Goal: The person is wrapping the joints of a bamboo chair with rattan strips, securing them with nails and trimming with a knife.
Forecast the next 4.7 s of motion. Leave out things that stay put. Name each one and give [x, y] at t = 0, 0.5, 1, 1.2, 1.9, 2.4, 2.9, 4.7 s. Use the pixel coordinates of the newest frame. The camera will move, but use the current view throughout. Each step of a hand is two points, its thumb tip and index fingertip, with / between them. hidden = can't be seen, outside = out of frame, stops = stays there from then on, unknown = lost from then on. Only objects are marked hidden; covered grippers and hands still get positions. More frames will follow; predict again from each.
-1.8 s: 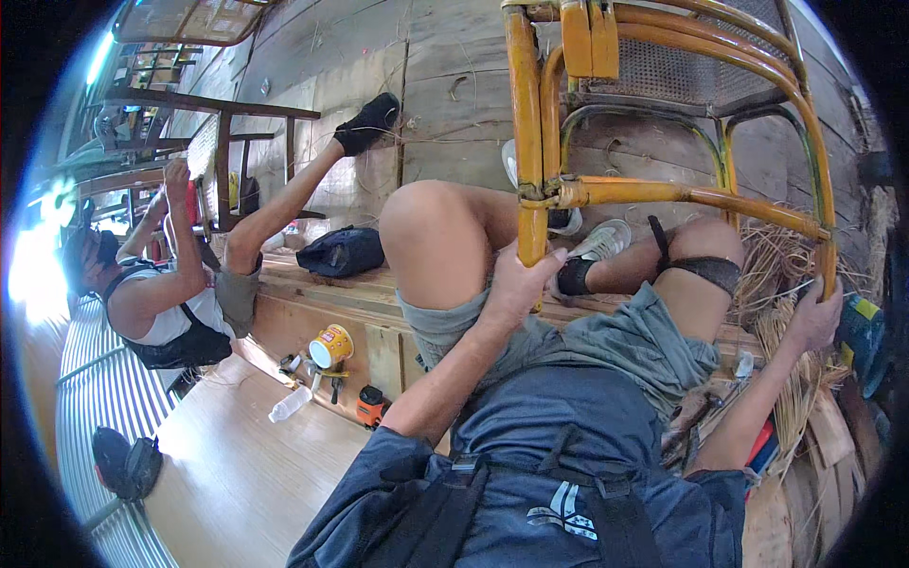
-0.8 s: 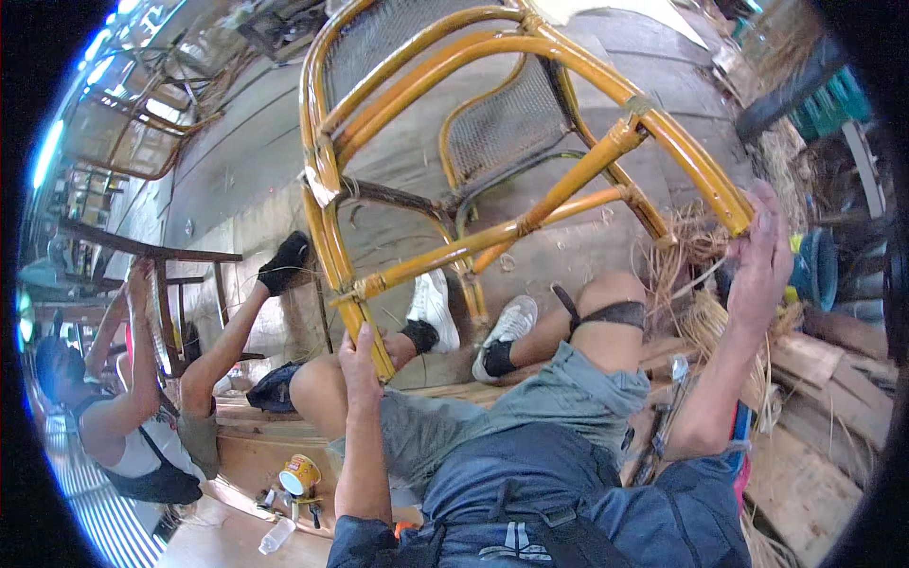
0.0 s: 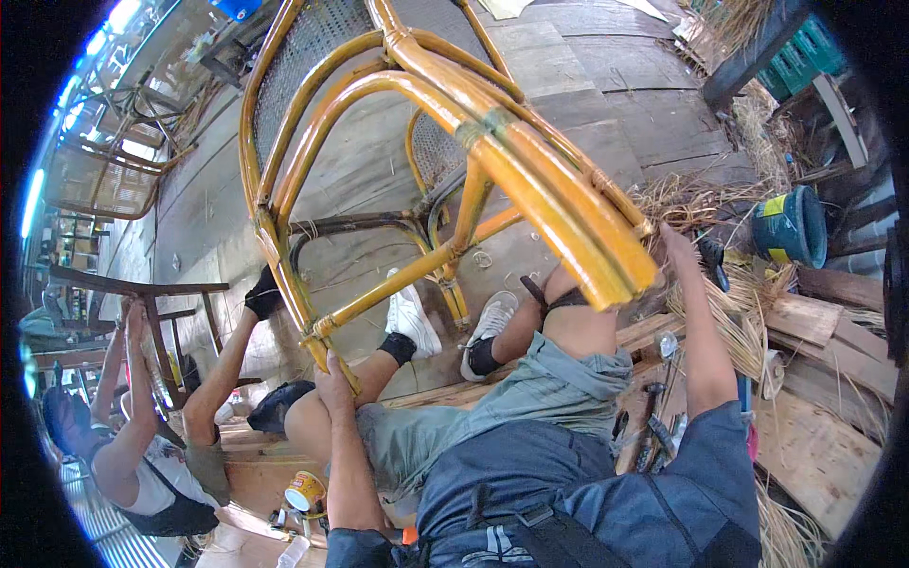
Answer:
yellow bamboo chair: [433, 170] [426, 159] [486, 108] [476, 111] [456, 148] [452, 156] [449, 153] [477, 196]
left hand: [328, 353]/[330, 358] [332, 331]/[340, 344] [409, 249]/[400, 257] [286, 187]/[296, 171] [325, 258]/[297, 251] [354, 315]/[310, 291] [342, 341]/[331, 332] [298, 221]/[304, 229]
right hand: [653, 223]/[660, 227] [623, 170]/[641, 188] [678, 108]/[688, 94] [649, 85]/[653, 63] [613, 198]/[638, 148] [629, 206]/[651, 177] [643, 199]/[656, 184] [635, 445]/[627, 436]

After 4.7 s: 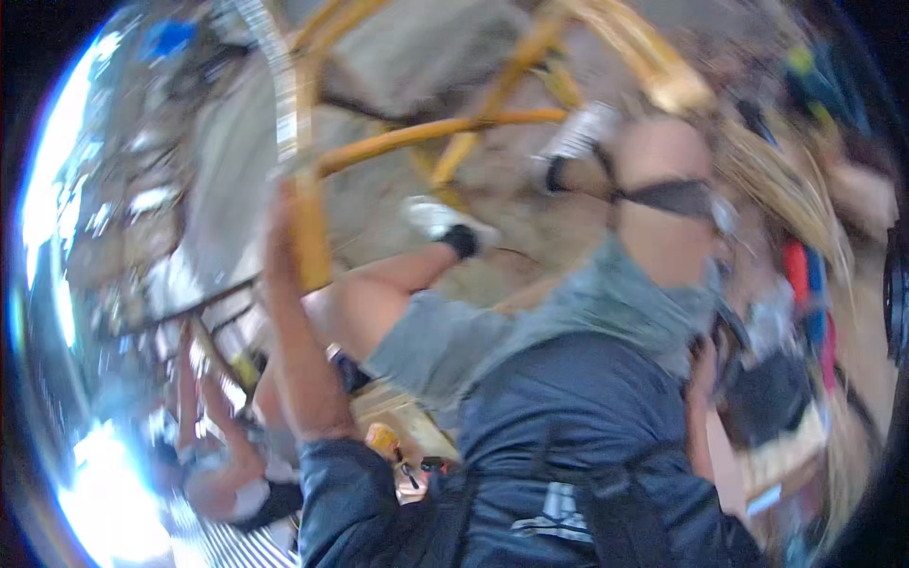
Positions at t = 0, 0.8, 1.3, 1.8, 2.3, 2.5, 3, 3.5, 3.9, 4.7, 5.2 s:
yellow bamboo chair: [462, 92] [451, 95] [462, 115] [450, 121] [466, 115] [462, 110] [453, 106] [474, 95] [464, 89] [442, 102] [428, 108]
knife with black wrapped handle: hidden hidden hidden hidden hidden [736, 324] [736, 324] [740, 324] [683, 285] [412, 168] [400, 166]
metal cutting pliers: hidden hidden [717, 344] [704, 292] [713, 339] [715, 351] [717, 371] [717, 371] hidden hidden hidden
left hand: [284, 186]/[297, 190] [296, 177]/[318, 176] [279, 195]/[302, 171] [283, 204]/[314, 182] [333, 231]/[293, 205] [328, 237]/[292, 211] [333, 258]/[307, 224] [289, 240]/[294, 213] [315, 142]/[324, 147] [305, 177]/[323, 186] [274, 176]/[304, 180]
right hand: [708, 339]/[700, 329] [702, 347]/[697, 343] [723, 347]/[720, 343] [707, 316]/[702, 296] [713, 317]/[727, 304] [678, 356]/[697, 337] [754, 356]/[762, 349] [742, 364]/[761, 352] [701, 287]/[681, 280] [442, 177]/[429, 156] [421, 174]/[404, 151]

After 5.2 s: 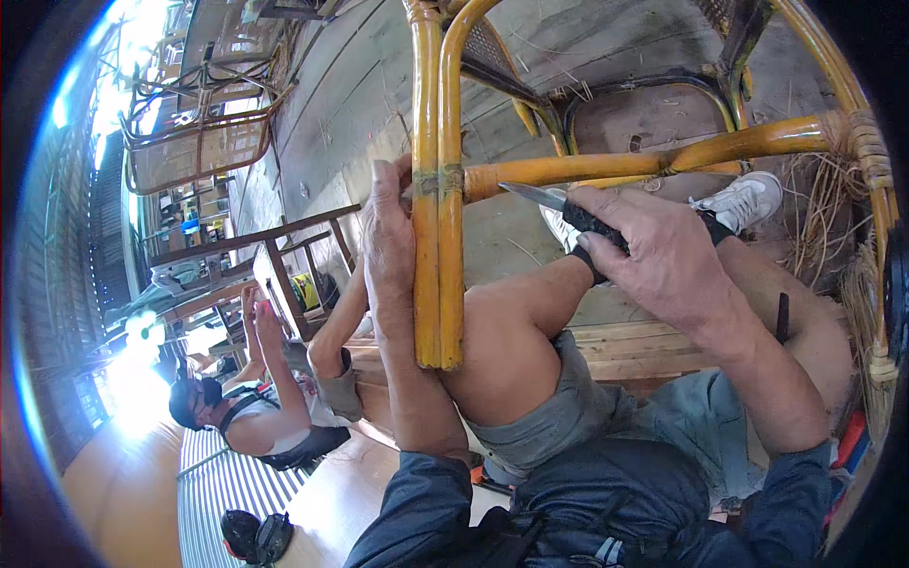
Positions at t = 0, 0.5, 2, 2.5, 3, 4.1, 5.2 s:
yellow bamboo chair: [625, 142] [625, 144] [625, 144] [625, 144] [619, 140] [640, 196] [640, 196]
knife with black wrapped handle: [568, 210] [565, 206] [563, 206] [559, 209] [604, 255] [663, 135] [627, 140]
left hand: [387, 164]/[427, 167] [344, 182]/[381, 166] [309, 208]/[358, 161] [310, 205]/[364, 157] [397, 175]/[410, 170] [696, 239]/[692, 192] [663, 213]/[635, 185]
right hand: [595, 239]/[582, 195] [602, 248]/[589, 208] [590, 233]/[576, 203] [579, 241]/[577, 204] [660, 291]/[663, 276] [758, 459]/[774, 451] [736, 322]/[713, 326]

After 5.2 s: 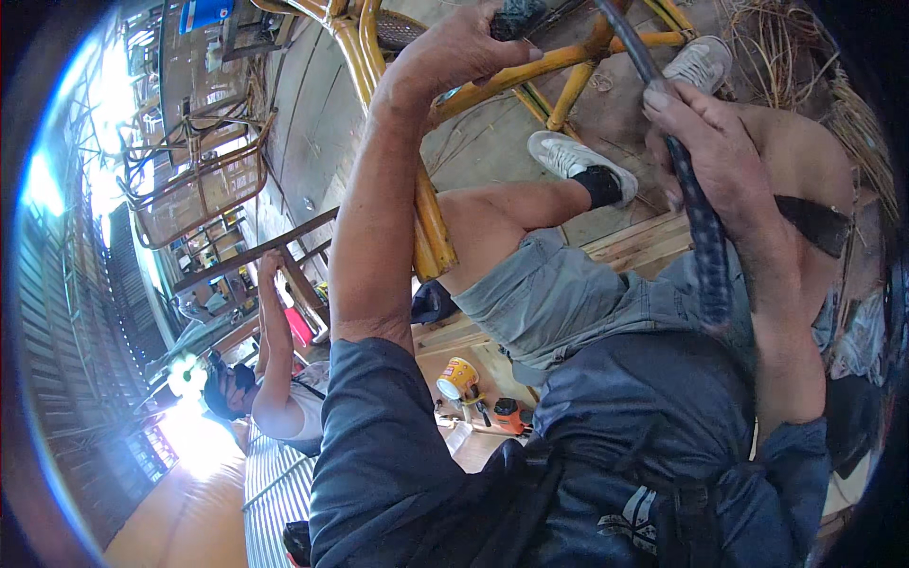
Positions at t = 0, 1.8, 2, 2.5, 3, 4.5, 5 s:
knife with black wrapped handle: [511, 20] [524, 33] [518, 39] [523, 40] [521, 47] [508, 47] [511, 49]
hammer with dark wrapped grip: [679, 149] [665, 160] [658, 161] [673, 152] [659, 178] [667, 155] [654, 170]
left hand: [540, 43]/[514, 39] [555, 65]/[554, 52] [537, 72]/[523, 67] [541, 78]/[525, 62] [537, 80]/[522, 68] [538, 72]/[509, 65] [542, 64]/[533, 45]
right hand: [654, 92]/[646, 119] [650, 83]/[641, 125] [636, 90]/[629, 130] [662, 94]/[655, 132] [647, 116]/[641, 153] [646, 87]/[639, 126] [637, 95]/[634, 137]

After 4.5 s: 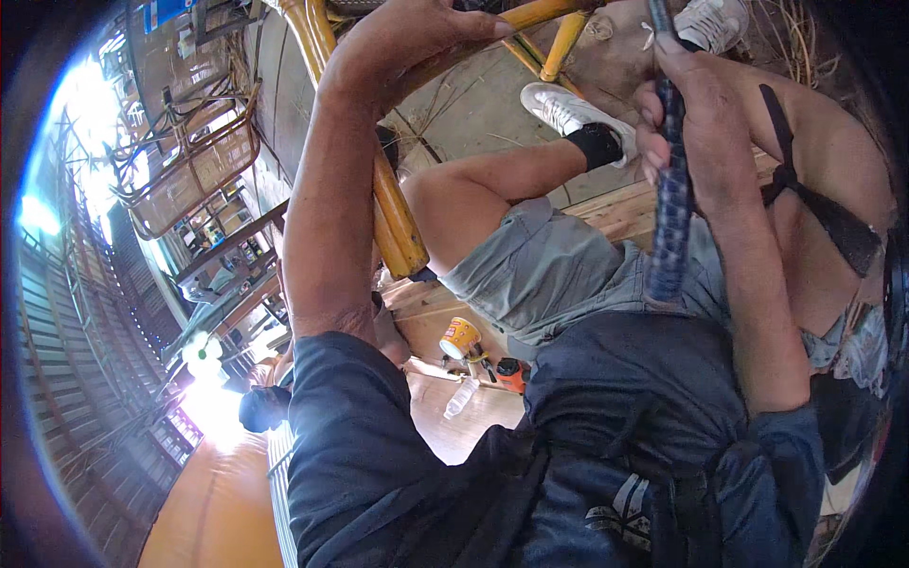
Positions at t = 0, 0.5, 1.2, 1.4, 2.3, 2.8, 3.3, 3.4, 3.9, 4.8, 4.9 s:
knife with black wrapped handle: [476, 6] [479, 8] [471, 15] [477, 12] [459, 46] [456, 49] stops
hammer with dark wrapped grip: [673, 135] [656, 153] [632, 161] [674, 144] [683, 122] [690, 134] [690, 147] [677, 167] [684, 147] [664, 145] [655, 163]
left hand: [513, 33]/[480, 26] [517, 23]/[508, 1] [516, 30]/[494, 20] [517, 32]/[492, 14] [513, 16]/[505, 10] [524, 24]/[510, 12] [512, 18]/[504, 9] [509, 15]/[504, 8] [501, 13]/[497, 9] [490, 18]/[490, 13] [490, 19]/[489, 11]
right hand: [648, 51]/[640, 97] [637, 60]/[633, 111] [602, 92]/[601, 135] [660, 65]/[645, 104] [683, 71]/[657, 94] [677, 79]/[655, 112] [684, 88]/[660, 116] [659, 98]/[642, 133] [687, 81]/[663, 115] [660, 89]/[638, 123] [655, 87]/[637, 123]

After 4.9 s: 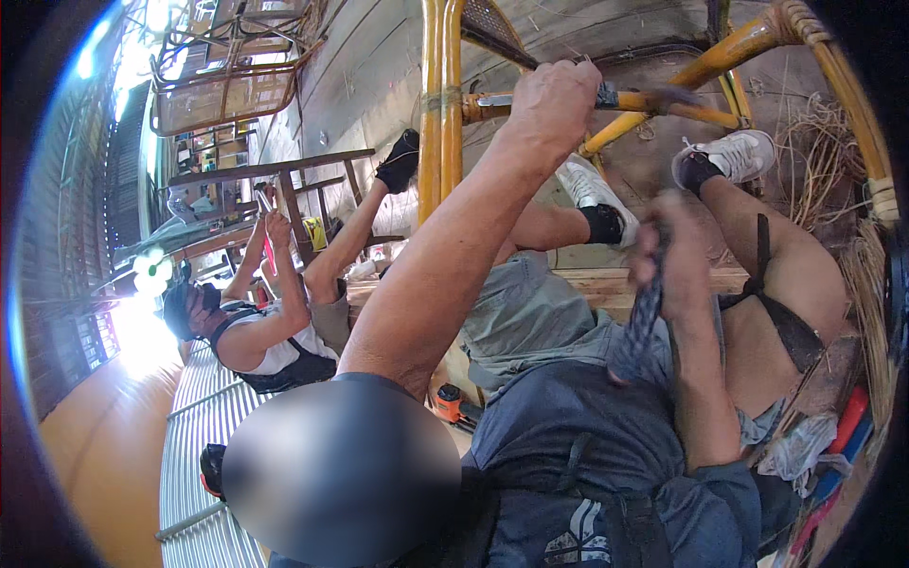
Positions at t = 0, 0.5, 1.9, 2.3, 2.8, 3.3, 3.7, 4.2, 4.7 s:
knife with black wrapped handle: [537, 99] [377, 45] [536, 96] [537, 98] [566, 139] [609, 139] [655, 303] [608, 214] [517, 126]
hammer with dark wrapped grip: [658, 248] [657, 224] [670, 224] [655, 223] [689, 235] [746, 465] hidden hidden hidden
left hand: [580, 91]/[581, 84] [433, 9]/[436, 26] [578, 88]/[573, 79] [573, 87]/[572, 81] [577, 150]/[577, 144] [578, 167]/[576, 154] [664, 417]/[694, 401] [524, 284]/[529, 217] [369, 203]/[374, 163]
right hand: [679, 193]/[655, 214] [673, 196]/[657, 217] [681, 192]/[660, 211] [659, 192]/[647, 217] [697, 203]/[680, 222] [771, 451]/[768, 447] [778, 441]/[784, 423] [582, 182]/[573, 205] [515, 131]/[528, 156]

